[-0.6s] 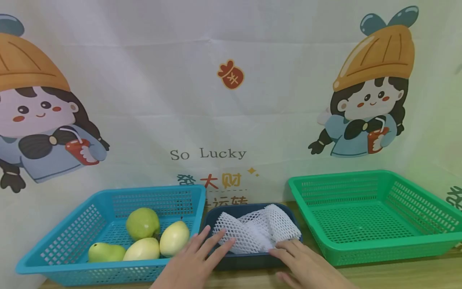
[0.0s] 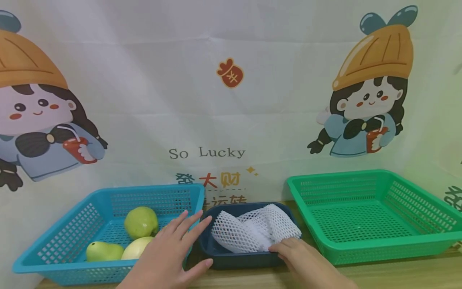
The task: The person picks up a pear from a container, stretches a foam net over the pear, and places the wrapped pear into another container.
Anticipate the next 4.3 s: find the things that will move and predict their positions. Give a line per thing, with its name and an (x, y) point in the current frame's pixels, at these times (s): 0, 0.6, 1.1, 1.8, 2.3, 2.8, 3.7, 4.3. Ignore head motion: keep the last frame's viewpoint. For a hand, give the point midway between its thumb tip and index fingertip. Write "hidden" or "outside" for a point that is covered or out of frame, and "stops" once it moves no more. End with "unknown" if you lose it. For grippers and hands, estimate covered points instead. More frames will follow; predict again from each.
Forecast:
left hand: (209, 230) (171, 212) (173, 217) (179, 221) (180, 219) (183, 222) (182, 234) (182, 234)

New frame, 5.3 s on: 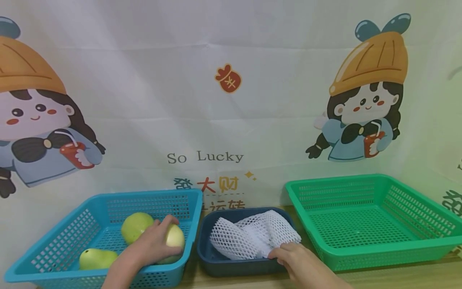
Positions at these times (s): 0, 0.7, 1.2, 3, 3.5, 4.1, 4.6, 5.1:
pale yellow pear: (171, 240) (168, 233) (166, 225) outside outside stops
left hand: (179, 230) (176, 219) (172, 213) (251, 279) outside (250, 287) (247, 282) (245, 279)

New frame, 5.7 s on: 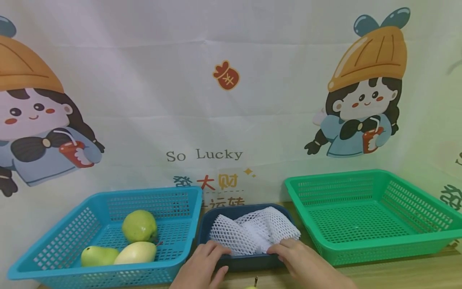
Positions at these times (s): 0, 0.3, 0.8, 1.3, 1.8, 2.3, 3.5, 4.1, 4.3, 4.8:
white foam net sleeve: (281, 225) (281, 225) (281, 225) (279, 226) (277, 226) (277, 226) (276, 227) (271, 231) (269, 232) (267, 233)
right hand: (265, 251) (265, 250) (265, 250) (273, 228) (274, 227) (275, 228) (280, 216) (279, 219) (276, 223) (274, 228)

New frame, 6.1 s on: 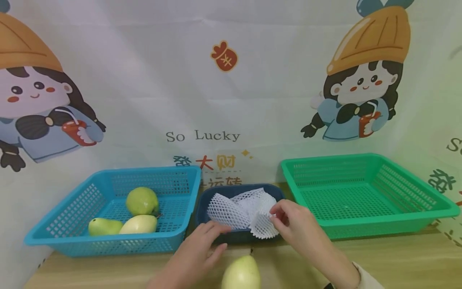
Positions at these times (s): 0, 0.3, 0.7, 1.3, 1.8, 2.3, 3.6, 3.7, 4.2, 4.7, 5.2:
pale yellow pear: (242, 276) (244, 279) (239, 277) (238, 276) (238, 275) (237, 275) (232, 275) (231, 274) (234, 272) (233, 270) (225, 264)
white foam net sleeve: (263, 214) (264, 215) (264, 218) (263, 225) (258, 234) (256, 246) (245, 251) (244, 251) (239, 251) (236, 249) (236, 241)
left hand: (225, 231) (239, 260) (240, 271) unknown
right hand: (263, 212) (263, 217) (262, 229) (254, 242) (251, 257) (251, 268) (249, 283) (248, 284) (249, 274) (248, 268) (244, 269)

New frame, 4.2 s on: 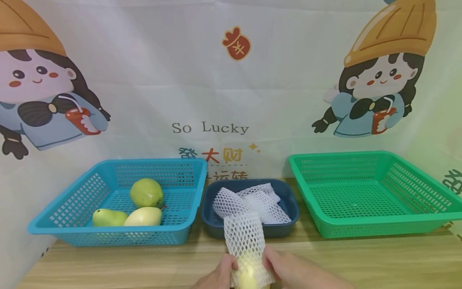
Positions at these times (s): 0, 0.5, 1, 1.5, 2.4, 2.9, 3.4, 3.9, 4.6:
pale yellow pear: (249, 274) (249, 272) (242, 267) (241, 276) (246, 275) (245, 273) (243, 270) (243, 268) (242, 266)
white foam net sleeve: (246, 248) (243, 246) (245, 238) (248, 248) (252, 245) stops
right hand: (257, 271) (256, 266) (253, 266) (257, 273) (240, 267) (239, 265) (241, 264) stops

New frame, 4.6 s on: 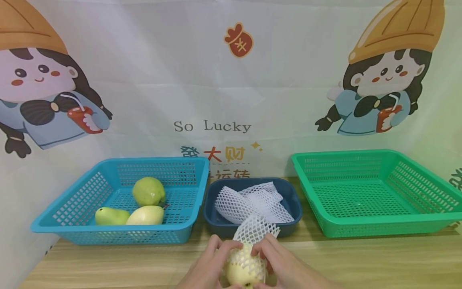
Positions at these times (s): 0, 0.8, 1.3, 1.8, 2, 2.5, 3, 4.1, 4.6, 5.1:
white foam net sleeve: (252, 243) (254, 249) (253, 248) (249, 247) (247, 245) (246, 246) (251, 253) stops
left hand: (238, 256) (238, 259) (233, 254) (234, 253) (236, 252) (241, 250) (246, 260) (243, 261) (243, 262) (245, 265)
right hand: (244, 260) (241, 267) (252, 264) (252, 261) (252, 261) (256, 267) (258, 275) (242, 265) stops

